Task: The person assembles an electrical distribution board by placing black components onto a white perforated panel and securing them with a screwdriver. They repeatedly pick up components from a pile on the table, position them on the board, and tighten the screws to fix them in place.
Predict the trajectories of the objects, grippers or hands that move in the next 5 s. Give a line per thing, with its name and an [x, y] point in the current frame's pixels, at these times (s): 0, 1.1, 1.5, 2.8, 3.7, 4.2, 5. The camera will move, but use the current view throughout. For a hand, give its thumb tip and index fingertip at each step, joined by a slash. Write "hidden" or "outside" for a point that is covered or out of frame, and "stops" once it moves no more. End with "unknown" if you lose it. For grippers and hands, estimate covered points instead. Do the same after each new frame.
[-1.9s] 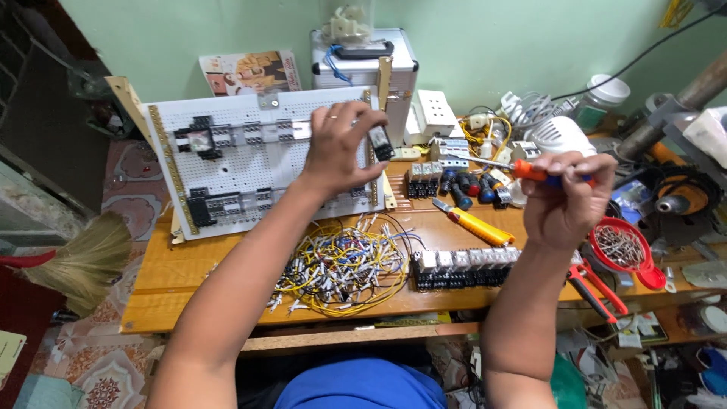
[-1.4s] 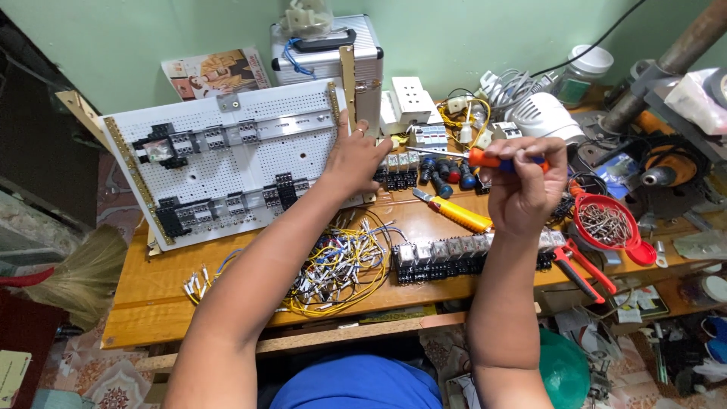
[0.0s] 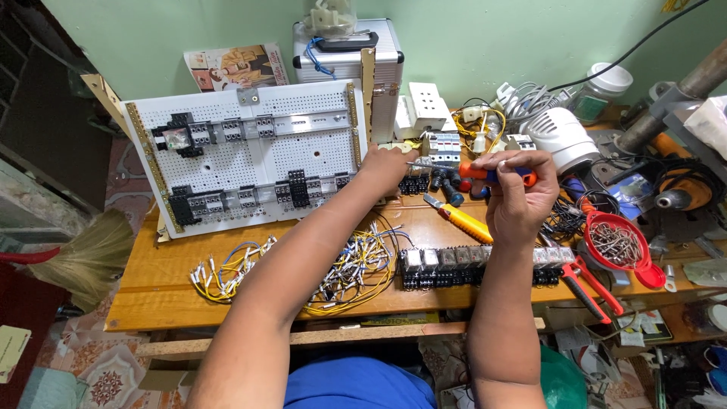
orange and blue screwdriver: [471, 170] [467, 173] [463, 175] [458, 176] [463, 176] [421, 166] [186, 179]
left hand: [398, 196]/[411, 154] [419, 193]/[413, 153] [424, 186]/[412, 156] [423, 188]/[412, 153] [419, 179]/[416, 129] [289, 121]/[277, 89] [181, 160]/[168, 116]
right hand: [503, 162]/[514, 165] [499, 161]/[508, 164] [495, 162]/[504, 165] [489, 165]/[499, 168] [496, 164]/[505, 168] [446, 170]/[459, 167] [191, 190]/[188, 192]

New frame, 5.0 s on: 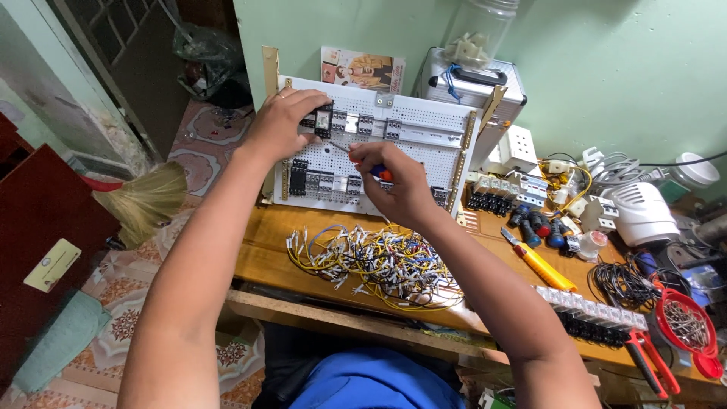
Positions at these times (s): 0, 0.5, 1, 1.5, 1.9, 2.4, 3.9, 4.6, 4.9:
orange and blue screwdriver: [361, 160] [346, 160] [334, 139] [321, 116] [342, 151] [489, 310] [532, 342] stops
clear relay on black socket: [324, 119] [323, 118] [323, 117] [323, 116] [323, 115] [324, 104] [503, 218] stops
left hand: [322, 141]/[328, 102] [312, 140]/[328, 97] [311, 136]/[327, 96] [310, 126]/[314, 109] [316, 135]/[326, 94] [319, 134]/[328, 80] [477, 220]/[519, 202] [494, 209]/[497, 209] [503, 210]/[499, 214]
right hand: [359, 170]/[362, 172] [342, 170]/[342, 171] [327, 166]/[320, 164] [320, 122]/[311, 112] [341, 156]/[330, 156] [510, 314]/[513, 315] [556, 344]/[560, 343] stops

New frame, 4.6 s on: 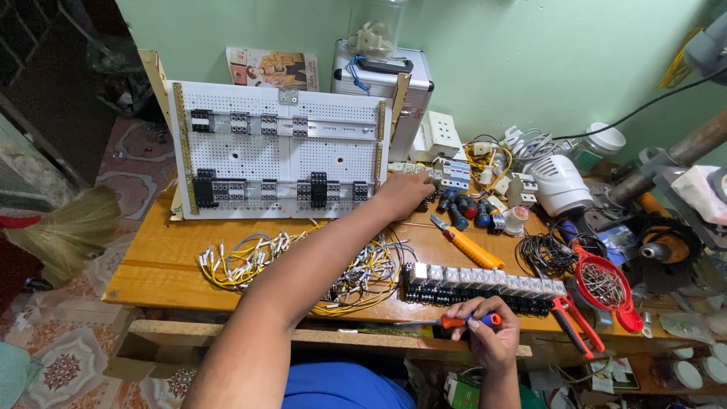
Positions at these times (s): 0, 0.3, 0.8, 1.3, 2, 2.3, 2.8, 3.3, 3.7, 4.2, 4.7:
orange and blue screwdriver: [450, 323] [449, 322] [449, 320] [435, 303] [340, 244] [337, 244] [327, 247] [329, 247] [320, 240] [326, 211] [326, 213]
left hand: [417, 196]/[420, 196] [425, 196]/[422, 200] [425, 197]/[439, 179] [317, 193]/[325, 174] [300, 210]/[319, 178] [302, 212]/[322, 178] [303, 211]/[322, 178] [306, 213]/[323, 178] [307, 212]/[323, 178] [309, 212]/[321, 180] [319, 205]/[322, 168]
right hand: [471, 321]/[476, 318] [471, 320]/[475, 319] [470, 319]/[474, 318] [458, 302]/[463, 300] [338, 251]/[334, 245] [337, 248]/[333, 244] [326, 247]/[321, 242] [323, 253]/[315, 249] [317, 255]/[311, 253] [314, 214]/[311, 218] [316, 220]/[311, 221]

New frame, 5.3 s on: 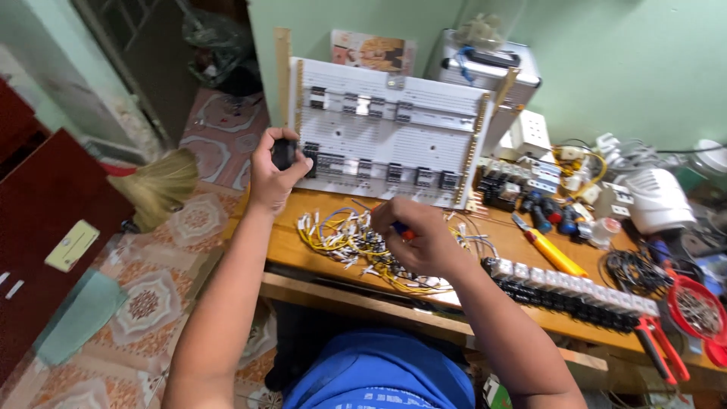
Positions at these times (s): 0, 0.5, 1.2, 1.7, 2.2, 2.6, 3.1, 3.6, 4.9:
orange and blue screwdriver: [394, 225] [316, 206] hidden hidden [309, 195] [309, 204] hidden hidden [501, 331]
black relay socket: [283, 153] [288, 179] hidden hidden hidden hidden hidden hidden hidden
black relay socket: [310, 159] [310, 165] [306, 162] [303, 165] [303, 164] [303, 164] [304, 158] [308, 152] [455, 194]
left hand: [311, 161]/[297, 138] [298, 189]/[307, 147] [298, 182]/[315, 141] [297, 186]/[311, 145] [296, 186]/[313, 144] [295, 186]/[313, 144] [292, 176]/[312, 144] [299, 171]/[313, 142] [443, 217]/[465, 175]
right hand: [382, 229]/[380, 237] [315, 234]/[313, 237] [303, 199]/[300, 202] [318, 177]/[311, 182] [308, 219]/[303, 221] [297, 232]/[293, 231] [294, 191]/[286, 192] [282, 180]/[277, 179] [531, 324]/[534, 333]

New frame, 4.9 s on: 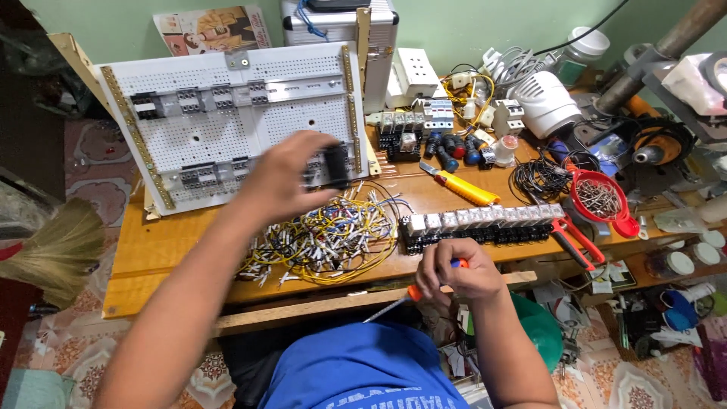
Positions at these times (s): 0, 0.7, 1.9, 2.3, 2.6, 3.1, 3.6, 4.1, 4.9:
orange and blue screwdriver: [415, 292] [436, 283] [438, 283] [438, 282] [437, 283] [437, 286] [441, 288] [450, 284] [432, 286]
black relay socket: hidden [416, 171] [429, 195] [427, 177] [427, 169] [421, 169] stops
black relay socket: [335, 166] [425, 162] [453, 164] [447, 165] [442, 166] [435, 167] hidden hidden [429, 177]
yellow utility knife: [462, 186] [462, 186] [462, 186] [462, 186] [462, 186] [462, 186] [480, 191] [526, 170] [528, 163]
left hand: [331, 194]/[336, 143] [416, 183]/[416, 154] [452, 179]/[439, 164] [432, 194]/[429, 164] [428, 186]/[426, 158] [428, 190]/[422, 160] [468, 177]/[470, 176] [499, 160]/[517, 152] [501, 143]/[510, 131]
right hand: [438, 275]/[446, 281] [450, 274]/[459, 279] [449, 279]/[454, 283] [447, 279]/[451, 282] [447, 279]/[451, 283] [446, 283]/[449, 285] [461, 280]/[459, 284] [462, 277]/[458, 285] [453, 280]/[455, 281]

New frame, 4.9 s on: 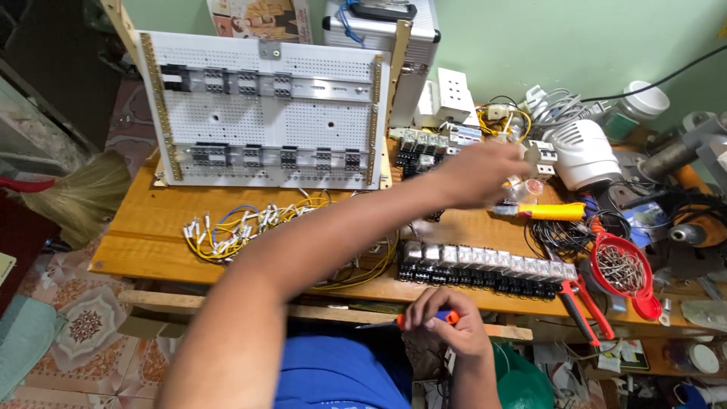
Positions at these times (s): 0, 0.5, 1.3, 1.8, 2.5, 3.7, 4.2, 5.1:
orange and blue screwdriver: [403, 322] [378, 236] [348, 200] [355, 200] [360, 185] [537, 282] [350, 225] [329, 200]
small black and grey terminal block: [352, 160] [353, 160] [352, 164] [351, 166] [351, 165] [455, 223] [447, 223] [447, 223]
left hand: [514, 188]/[527, 177] [341, 171]/[361, 140] [341, 170]/[356, 154] [344, 173]/[356, 154] [352, 175]/[357, 149] [455, 231]/[469, 206] [322, 176]/[336, 143] [320, 179]/[330, 152]
right hand: [426, 321]/[429, 322] [376, 258]/[388, 240] [351, 223]/[345, 227] [360, 227]/[356, 234] [377, 208]/[373, 216] [551, 318]/[566, 330] [361, 250]/[359, 268] [332, 226]/[327, 233]

